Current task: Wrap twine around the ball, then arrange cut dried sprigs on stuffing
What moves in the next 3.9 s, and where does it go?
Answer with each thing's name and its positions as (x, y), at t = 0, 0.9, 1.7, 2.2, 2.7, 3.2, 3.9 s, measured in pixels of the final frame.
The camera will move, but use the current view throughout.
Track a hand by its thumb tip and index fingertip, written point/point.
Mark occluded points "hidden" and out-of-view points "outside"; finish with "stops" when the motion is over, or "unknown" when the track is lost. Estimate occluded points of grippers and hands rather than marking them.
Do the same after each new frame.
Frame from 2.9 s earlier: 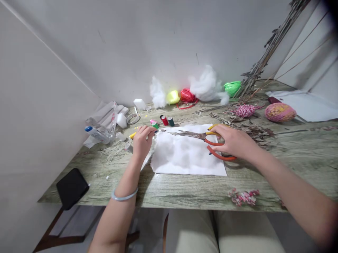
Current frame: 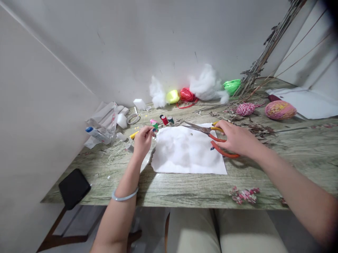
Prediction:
dried sprig: (171, 126) (171, 126) (172, 129) (171, 129) (172, 130) (172, 133) (173, 127)

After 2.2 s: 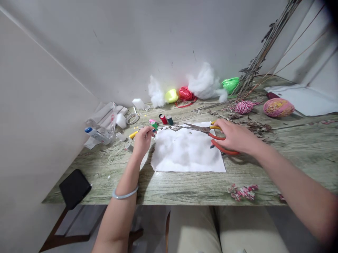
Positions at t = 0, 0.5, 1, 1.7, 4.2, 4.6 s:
scissors with orange and yellow handles: (209, 131) (208, 132) (207, 135) (210, 131) (216, 136) (216, 138)
left hand: (152, 131)/(155, 133) (155, 133)/(158, 135) (155, 133)/(158, 135) (156, 132)/(159, 135) (160, 139)/(156, 144) (160, 136)/(157, 142)
right hand: (212, 139)/(215, 130) (212, 140)/(213, 133) (211, 141)/(212, 134) (210, 140)/(215, 133) (221, 142)/(217, 148) (229, 142)/(215, 151)

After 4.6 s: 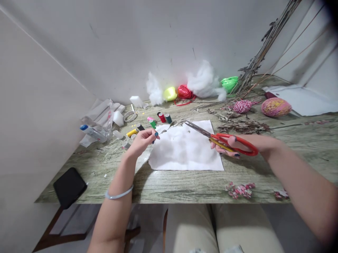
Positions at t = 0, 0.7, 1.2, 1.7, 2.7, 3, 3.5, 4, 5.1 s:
scissors with orange and yellow handles: (214, 137) (213, 136) (214, 137) (213, 136) (213, 137) (212, 138) (213, 138) (211, 137) (204, 131)
left hand: (159, 134)/(155, 141) (161, 137)/(157, 142) (159, 135)/(157, 140) (161, 136)/(158, 142) (161, 137)/(158, 142) (161, 137)/(158, 142) (157, 133)/(155, 138) (155, 127)/(154, 134) (157, 128)/(158, 136)
right hand: (228, 141)/(213, 150) (216, 144)/(214, 147) (227, 140)/(215, 150) (223, 140)/(213, 149) (222, 141)/(214, 150) (218, 144)/(216, 150) (217, 148)/(217, 150) (217, 148)/(213, 150) (209, 145)/(209, 131)

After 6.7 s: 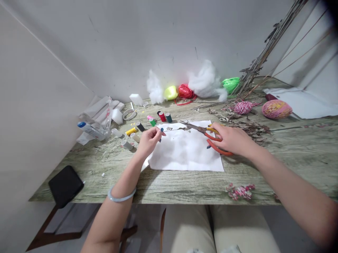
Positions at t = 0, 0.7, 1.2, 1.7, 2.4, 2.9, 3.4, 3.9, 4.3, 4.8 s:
dried sprig: (176, 129) (176, 130) (175, 128) (172, 126) (175, 129) (176, 128) (178, 129) (173, 125) (171, 127) (170, 125)
left hand: (163, 130)/(161, 139) (163, 130)/(160, 139) (162, 129)/(160, 138) (159, 128)/(157, 136) (163, 130)/(160, 138) (163, 129)/(162, 137) (165, 131)/(162, 139) (159, 128)/(159, 135) (157, 127)/(157, 134) (156, 126)/(156, 133)

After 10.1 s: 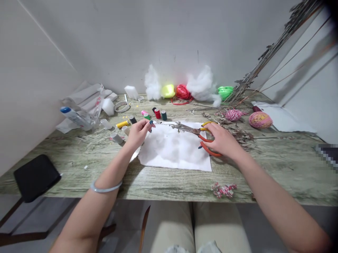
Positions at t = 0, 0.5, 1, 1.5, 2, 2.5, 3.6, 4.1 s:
left hand: (152, 122)/(153, 129) (152, 122)/(152, 129) (153, 122)/(153, 130) (157, 126)/(154, 135) (152, 124)/(149, 133) (153, 124)/(152, 133) (156, 127)/(157, 134) (151, 124)/(152, 131)
right hand: (200, 142)/(201, 132) (202, 140)/(203, 132) (201, 142)/(202, 132) (202, 141)/(203, 135) (203, 140)/(205, 132) (203, 140)/(207, 134) (202, 143)/(203, 140) (203, 142)/(205, 136)

